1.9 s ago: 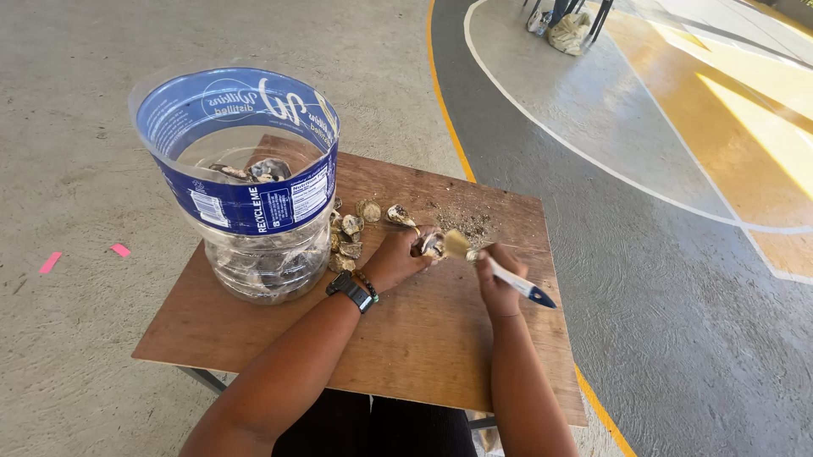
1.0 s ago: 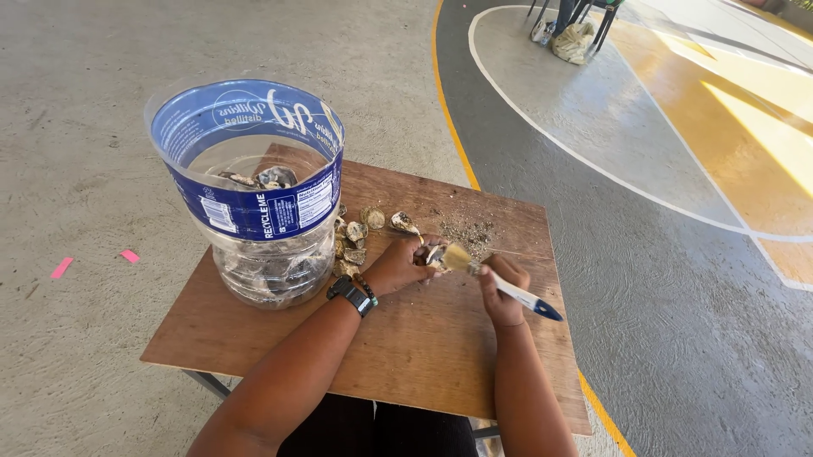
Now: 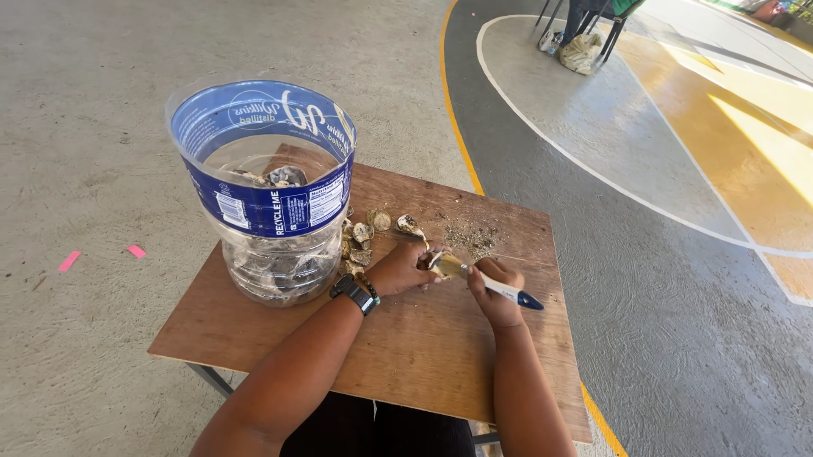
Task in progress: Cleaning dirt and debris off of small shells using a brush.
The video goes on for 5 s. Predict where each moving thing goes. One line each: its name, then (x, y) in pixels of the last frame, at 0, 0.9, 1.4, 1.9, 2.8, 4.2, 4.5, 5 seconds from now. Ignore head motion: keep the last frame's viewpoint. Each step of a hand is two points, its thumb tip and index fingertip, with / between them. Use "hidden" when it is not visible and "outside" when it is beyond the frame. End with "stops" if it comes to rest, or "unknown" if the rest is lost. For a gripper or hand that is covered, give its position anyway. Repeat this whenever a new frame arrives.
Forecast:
left hand: (440, 277)/(446, 245) (438, 286)/(438, 260) (434, 286)/(435, 268) (438, 289)/(448, 264) (441, 283)/(439, 269) (440, 276)/(443, 257) stops

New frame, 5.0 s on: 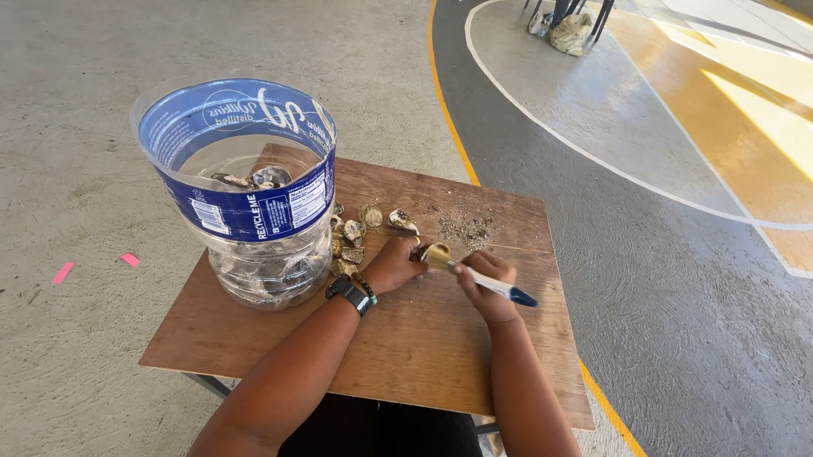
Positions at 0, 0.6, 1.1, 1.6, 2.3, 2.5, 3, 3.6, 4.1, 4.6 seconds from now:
white paintbrush with blue tip: (483, 279) (485, 280) (489, 274) (489, 268) (517, 276) (487, 274) (486, 272) (510, 263) (510, 267) (490, 278)
small white and brown shell: (429, 254) (429, 255) (427, 256) (427, 253) (435, 250) (437, 254) (433, 251) (433, 238) (440, 245) (433, 243)
left hand: (431, 269)/(437, 246) (428, 257)/(428, 247) (420, 252)/(427, 246) (421, 251)/(424, 245) (420, 238)/(432, 236) (430, 251)/(433, 225) (431, 254)/(427, 222) (425, 246)/(413, 200) (433, 251)/(426, 203) (429, 248)/(424, 206)
right hand: (457, 260)/(464, 273) (462, 259)/(464, 269) (467, 256)/(472, 267) (469, 252)/(474, 264) (503, 252)/(496, 265) (463, 258)/(468, 273) (468, 252)/(472, 268) (496, 241)/(493, 256) (494, 244)/(493, 263) (469, 257)/(474, 272)

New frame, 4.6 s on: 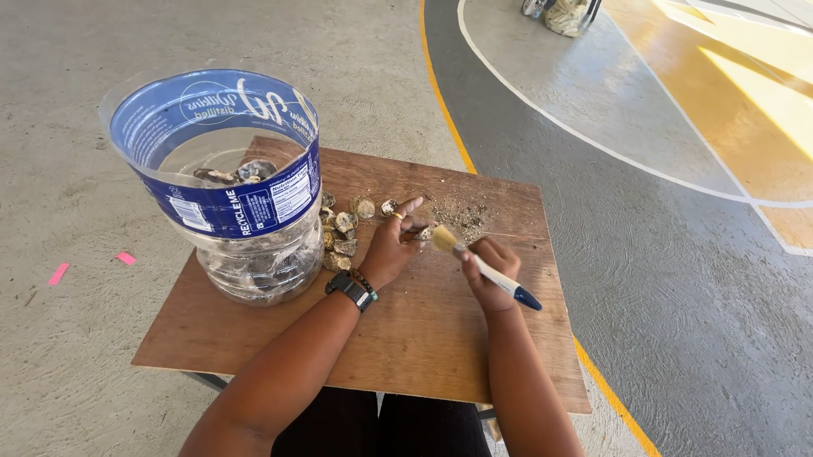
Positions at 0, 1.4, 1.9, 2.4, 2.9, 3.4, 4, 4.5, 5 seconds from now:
white paintbrush with blue tip: (486, 269) (473, 262) (478, 255) (482, 253) (487, 255) (486, 263) (478, 254) (483, 253) (491, 257)
right hand: (465, 248)/(471, 263) (446, 246)/(460, 253) (459, 233)/(472, 248) (466, 229)/(478, 246) (469, 230)/(476, 243) (467, 235)/(476, 254) (461, 227)/(469, 246) (468, 227)/(478, 245) (475, 230)/(481, 249)

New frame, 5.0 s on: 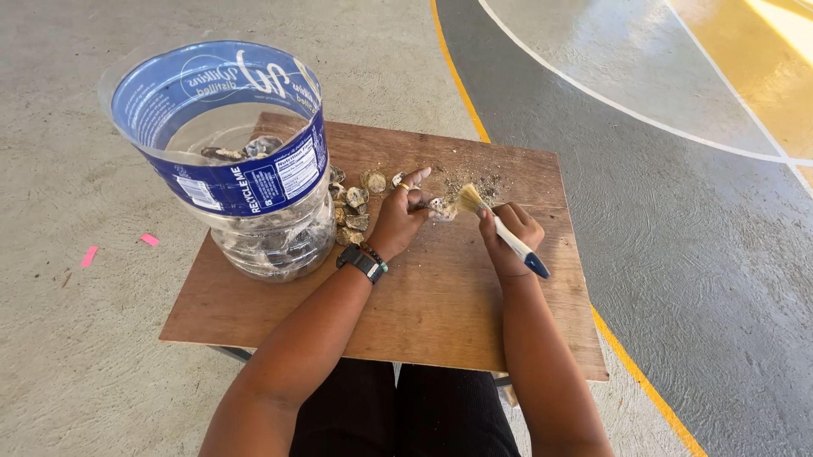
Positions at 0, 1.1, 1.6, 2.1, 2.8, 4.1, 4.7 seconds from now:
white paintbrush with blue tip: (503, 231) (486, 238) (499, 232) (502, 227) (498, 242) (490, 244) (502, 230)
small white and brown shell: (442, 208) (441, 217) (446, 225) (449, 226) (439, 215) (433, 209) (439, 216)
left hand: (434, 212)/(427, 169) (436, 220)/(435, 178) (438, 226)/(438, 181) (439, 227)/(440, 182) (433, 217)/(427, 177) stops
right hand: (485, 204)/(493, 223) (467, 215)/(473, 230) (482, 205)/(488, 224) (488, 203)/(495, 222) (481, 217)/(481, 234) (467, 221)/(474, 232) (485, 201)/(487, 218)

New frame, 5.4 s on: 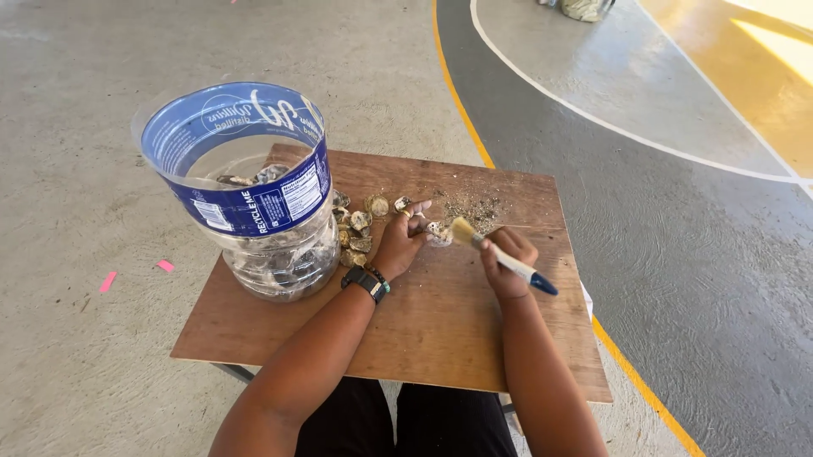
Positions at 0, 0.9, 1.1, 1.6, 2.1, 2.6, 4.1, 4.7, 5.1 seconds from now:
white paintbrush with blue tip: (503, 258) (508, 251) (481, 252) (482, 251) (489, 248) (501, 242) (508, 249) (484, 254) (501, 256)
left hand: (431, 235)/(428, 203) (434, 237)/(436, 203) (433, 239)/(441, 207) (434, 238)/(440, 208) (442, 241)/(449, 210) (438, 237)/(442, 206) (435, 235)/(437, 204) (432, 233)/(435, 207) (436, 239)/(441, 211)
right hand: (485, 234)/(487, 251) (491, 226)/(491, 243) (457, 233)/(466, 249) (460, 231)/(468, 247) (469, 230)/(476, 244) (484, 220)/(491, 238) (489, 225)/(490, 243) (463, 237)/(469, 251) (480, 234)/(482, 252)

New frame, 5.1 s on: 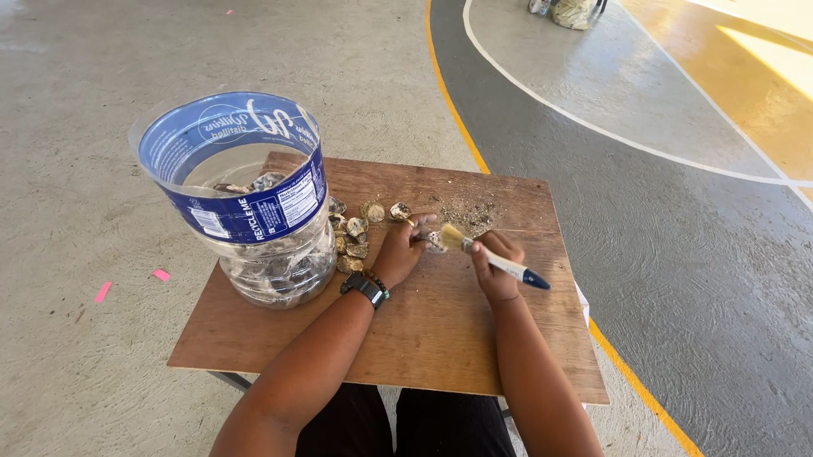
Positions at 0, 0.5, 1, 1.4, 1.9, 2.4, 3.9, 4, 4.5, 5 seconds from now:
white paintbrush with blue tip: (494, 259) (485, 262) (477, 259) (488, 262) (480, 259) (493, 244) (500, 246) (496, 253) (486, 257) (479, 262)
right hand: (473, 238)/(475, 256) (467, 242)/(471, 256) (452, 244)/(462, 255) (469, 245)/(471, 259) (458, 240)/(466, 255) (476, 226)/(483, 246) (485, 223)/(488, 239) (478, 231)/(481, 250) (466, 234)/(469, 250) (456, 242)/(462, 256)

